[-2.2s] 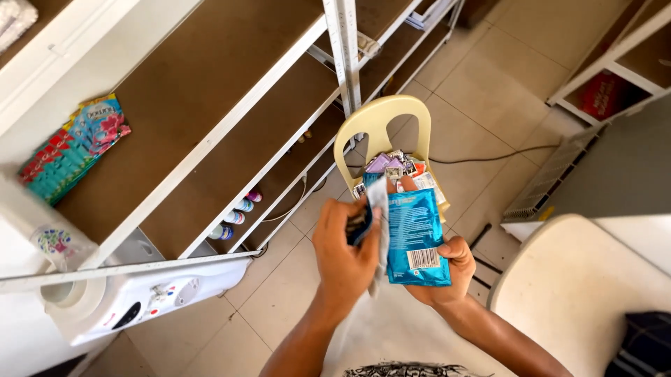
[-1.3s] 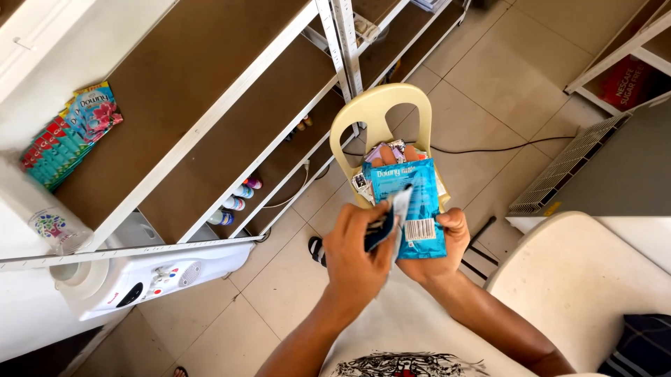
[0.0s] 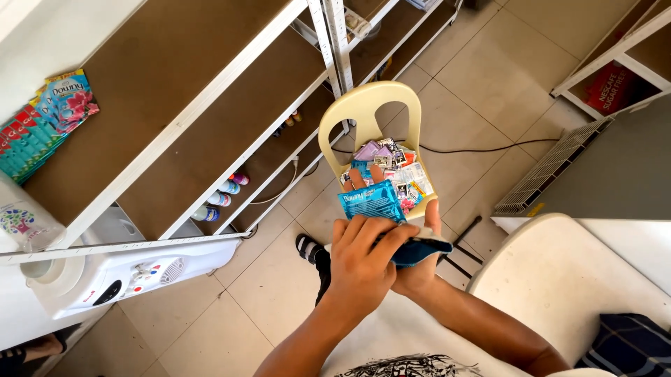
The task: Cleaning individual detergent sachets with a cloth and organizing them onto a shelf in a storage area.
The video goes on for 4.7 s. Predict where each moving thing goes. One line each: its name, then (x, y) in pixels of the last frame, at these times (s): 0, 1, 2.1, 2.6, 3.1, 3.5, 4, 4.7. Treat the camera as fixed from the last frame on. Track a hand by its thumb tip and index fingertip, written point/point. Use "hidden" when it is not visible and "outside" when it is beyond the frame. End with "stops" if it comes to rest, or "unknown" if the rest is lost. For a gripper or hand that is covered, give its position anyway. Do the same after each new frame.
blue Downy sachet: (375, 206) (436, 223) outside outside outside outside outside outside
grey and navy cleaning cloth: (417, 249) (441, 285) outside outside outside outside outside outside
left hand: (394, 247)/(415, 227) (418, 288)/(449, 269) outside outside outside outside outside outside
right hand: (435, 205)/(391, 186) (479, 227)/(443, 177) outside outside outside outside outside outside

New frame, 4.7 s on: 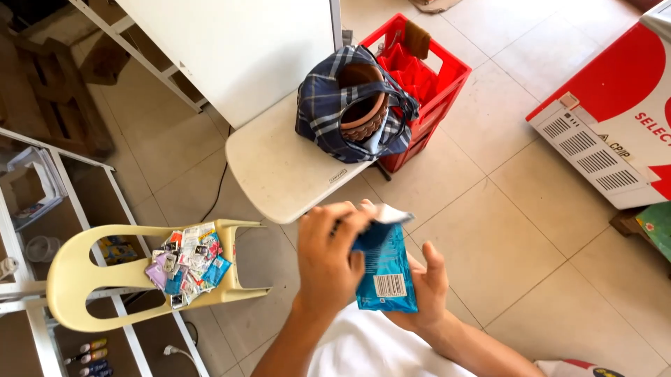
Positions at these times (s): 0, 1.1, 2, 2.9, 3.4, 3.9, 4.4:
blue Downy sachet: (385, 267) (387, 273) (385, 271) (384, 264) (386, 254) (377, 253) (388, 242)
grey and navy cleaning cloth: (379, 226) (376, 251) (376, 249) (382, 245) (359, 231) (345, 241) (364, 242)
left hand: (358, 238)/(373, 206) (356, 257)/(372, 235) (357, 249)/(371, 229) (365, 249)/(376, 229) (357, 248)/(353, 217) (347, 226)/(335, 227) (368, 239)/(358, 239)
right hand: (429, 245)/(369, 239) (445, 241)/(369, 225) (439, 246)/(368, 233) (441, 237)/(367, 222) (441, 240)/(370, 208) (390, 261)/(364, 200) (405, 248)/(378, 180)

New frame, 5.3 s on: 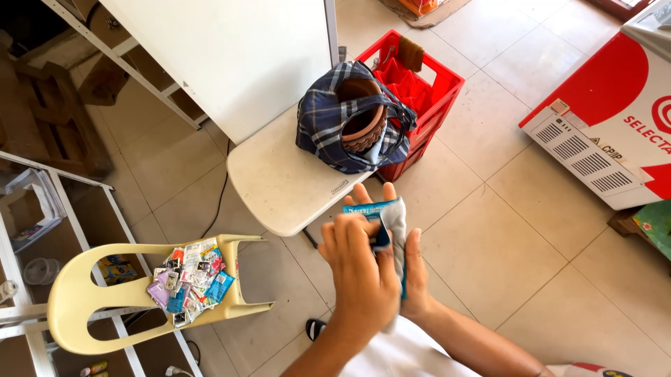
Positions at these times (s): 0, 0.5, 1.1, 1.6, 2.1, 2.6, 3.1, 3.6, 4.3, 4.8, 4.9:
blue Downy sachet: (369, 213) (366, 214) (393, 267) (395, 266) (389, 256) (385, 225) (393, 230) (397, 258) (387, 256) (373, 250) (365, 251)
grey and navy cleaning cloth: (391, 239) (385, 234) (377, 224) (383, 218) (370, 220) (413, 255) (415, 252) (400, 231) (331, 222) (352, 275) (343, 271)
left hand: (389, 247)/(384, 224) (382, 241)/(379, 220) (372, 227)/(369, 203) (377, 227)/(373, 195) (365, 217)/(363, 196) (402, 255)/(412, 242) (407, 241)/(414, 236) (384, 231)/(395, 218) (322, 208)/(326, 196) (347, 256)/(352, 257) (339, 256)/(343, 258)
right hand: (415, 231)/(385, 186) (405, 238)/(375, 194) (411, 252)/(367, 233) (397, 257)/(369, 223) (397, 270)/(374, 236) (439, 212)/(384, 176) (440, 215)/(379, 179) (413, 260)/(380, 238) (408, 282)/(370, 204) (382, 278)/(359, 205) (370, 274)/(373, 203)

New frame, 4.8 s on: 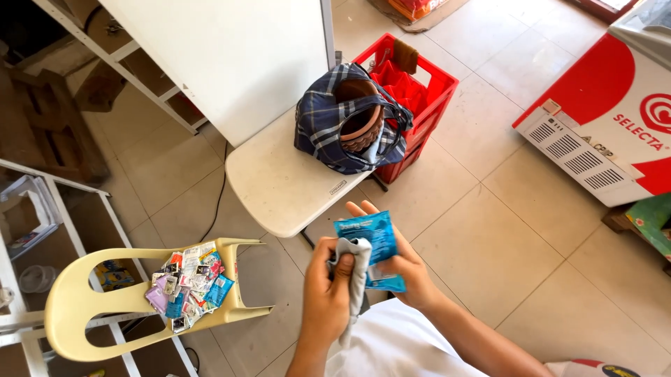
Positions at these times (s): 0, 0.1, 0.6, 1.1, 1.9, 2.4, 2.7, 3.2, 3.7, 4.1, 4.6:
blue Downy sachet: (375, 247) (367, 248) (403, 232) (396, 272) (390, 273) (387, 281) (383, 282) (383, 271) (370, 274) (367, 269) (368, 266)
grey and navy cleaning cloth: (355, 272) (346, 268) (414, 279) (375, 236) (383, 241) (384, 251) (378, 249) (357, 252) (340, 258) stops
left hand: (350, 253)/(354, 254) (343, 253)/(346, 255) (414, 260)/(415, 260) (375, 249)/(366, 222) (365, 251)/(379, 226) (368, 253)/(380, 234) (356, 260)/(372, 236) (353, 264)/(352, 236) (335, 257)/(329, 232) (333, 253)/(325, 229) (342, 261)/(333, 233)
right hand: (385, 274)/(361, 203) (373, 271)/(375, 200) (434, 252)/(396, 199) (417, 246)/(367, 230) (406, 254)/(377, 251) (397, 273)/(376, 267) (393, 274)/(373, 266) (407, 243)/(363, 211) (396, 254)/(355, 223) (392, 256)/(347, 238) (397, 240)/(344, 237)

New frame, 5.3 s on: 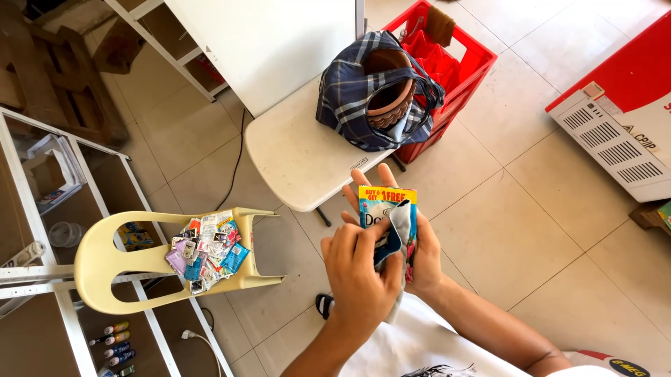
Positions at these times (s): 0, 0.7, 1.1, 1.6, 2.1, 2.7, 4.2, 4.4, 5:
blue Downy sachet: (384, 214) (369, 206) (358, 210) (338, 233) (259, 270) (189, 323) outside outside outside
grey and navy cleaning cloth: (394, 241) (395, 234) (385, 237) (358, 264) (282, 296) (83, 356) outside outside outside
left hand: (394, 250)/(388, 220) (397, 234)/(388, 205) (388, 247)/(382, 220) (358, 276)/(352, 248) (288, 303)/(275, 283) (72, 352)/(57, 339) outside outside outside
right hand: (403, 213)/(380, 164) (395, 222)/(374, 174) (384, 227)/(358, 180) (356, 239)/(338, 188) (273, 271)/(254, 228) (184, 311)/(169, 308) outside outside outside

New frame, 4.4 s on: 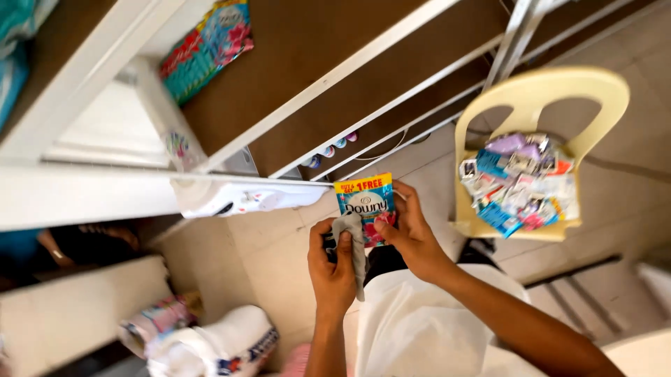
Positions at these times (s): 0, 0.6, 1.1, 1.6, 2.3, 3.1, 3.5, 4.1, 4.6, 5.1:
blue Downy sachet: (368, 208) (347, 181) (245, 113) (224, 72) (222, 56) (222, 65) (229, 53) (228, 56) (231, 53) (228, 58)
grey and navy cleaning cloth: (349, 243) (247, 194) (217, 124) (229, 120) (229, 171) (234, 169) stops
left hand: (348, 237)/(343, 225) (247, 176)/(247, 174) (214, 106)/(217, 92) (227, 108)/(225, 100) (233, 156)/(233, 149) (238, 156)/(238, 154) stops
right hand: (379, 227)/(385, 185) (345, 197)/(358, 163) (256, 135)/(244, 89) (235, 72)/(219, 44) (220, 75)/(225, 46) (222, 88)/(224, 59) (216, 98)/(211, 80) (218, 96)/(211, 74) (220, 97)/(210, 79) (222, 98)/(212, 71)

